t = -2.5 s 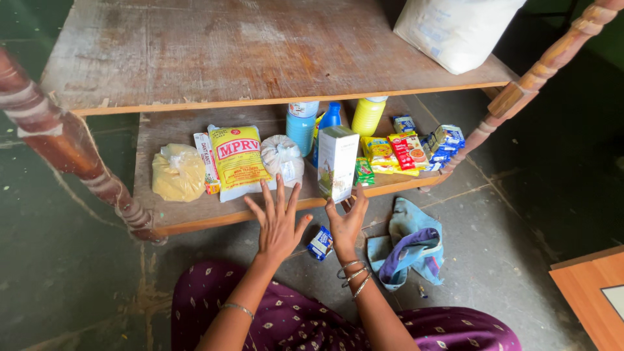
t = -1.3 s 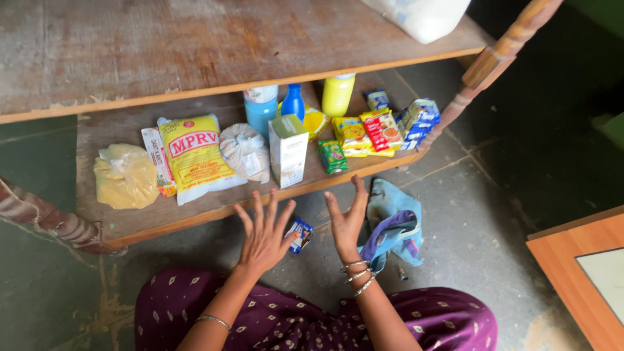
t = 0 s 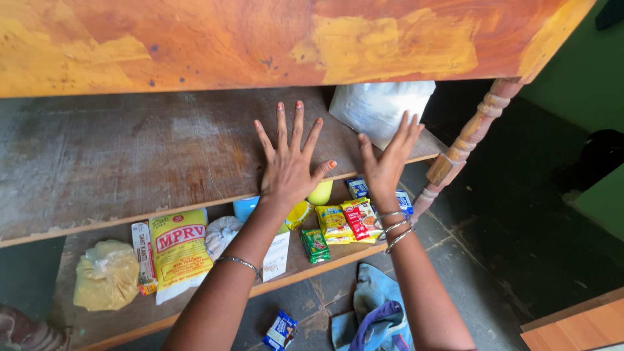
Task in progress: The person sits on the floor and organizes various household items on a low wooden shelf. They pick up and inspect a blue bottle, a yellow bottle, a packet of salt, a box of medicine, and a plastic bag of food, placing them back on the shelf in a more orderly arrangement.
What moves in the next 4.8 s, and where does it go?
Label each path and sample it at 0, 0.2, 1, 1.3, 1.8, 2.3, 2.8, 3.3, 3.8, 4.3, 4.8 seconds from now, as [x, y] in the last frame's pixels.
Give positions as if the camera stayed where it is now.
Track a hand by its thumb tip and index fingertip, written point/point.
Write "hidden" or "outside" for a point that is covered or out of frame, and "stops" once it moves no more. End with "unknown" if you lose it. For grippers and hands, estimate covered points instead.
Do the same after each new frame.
full white knotted plastic bag: [380, 109] [380, 109] [380, 113] [378, 114] [376, 115] [378, 117] [380, 117] [379, 119] [379, 118] [377, 121] [362, 124]
right hand: [359, 137]/[408, 112] [371, 115]/[434, 92] [369, 122]/[422, 97] [370, 125]/[421, 103] [372, 129]/[413, 113] [368, 137]/[411, 122] [354, 146]/[425, 111] [361, 143]/[418, 113] [368, 143]/[413, 115] [360, 145]/[409, 123] [371, 147]/[390, 134]

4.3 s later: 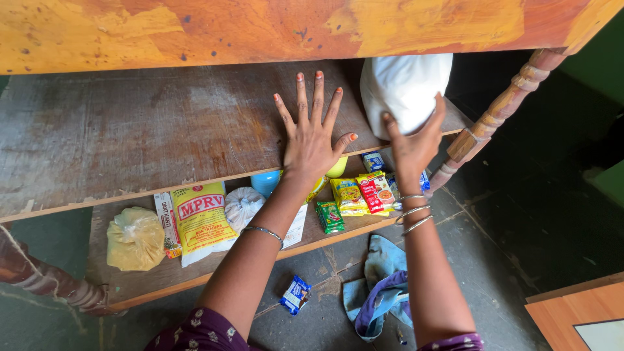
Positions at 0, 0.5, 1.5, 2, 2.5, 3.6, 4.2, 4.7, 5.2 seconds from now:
full white knotted plastic bag: [405, 92] [388, 95] [387, 99] [382, 101] [380, 104] [383, 112] [399, 230] [371, 264] [371, 263]
left hand: [357, 136]/[339, 87] [357, 135]/[340, 88] [355, 137]/[338, 87] [355, 131]/[328, 80] [354, 135]/[328, 84] [327, 85]/[319, 77] [352, 226]/[340, 195] [346, 261]/[334, 245] [471, 306]/[447, 256]
right hand: [385, 117]/[440, 94] [397, 119]/[417, 106] [442, 78]/[427, 86] [435, 126]/[429, 123] [444, 43]/[444, 44] [379, 154]/[441, 115] [404, 268]/[446, 237] [392, 290]/[404, 246] [489, 304]/[510, 284]

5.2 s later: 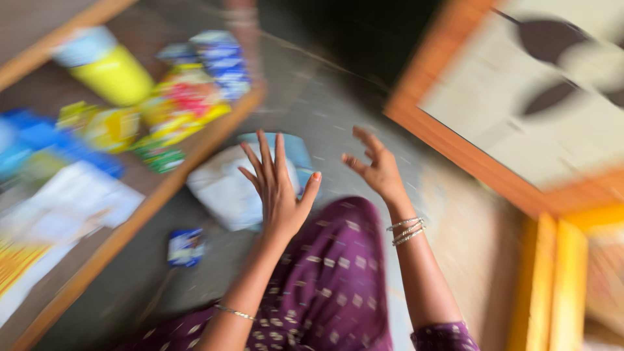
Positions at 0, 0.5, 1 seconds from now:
left hand: [317, 174]/[275, 137] [474, 271]/[501, 232] [455, 263]/[481, 215]
right hand: [342, 159]/[356, 128] [556, 310]/outside [573, 254]/[588, 237]

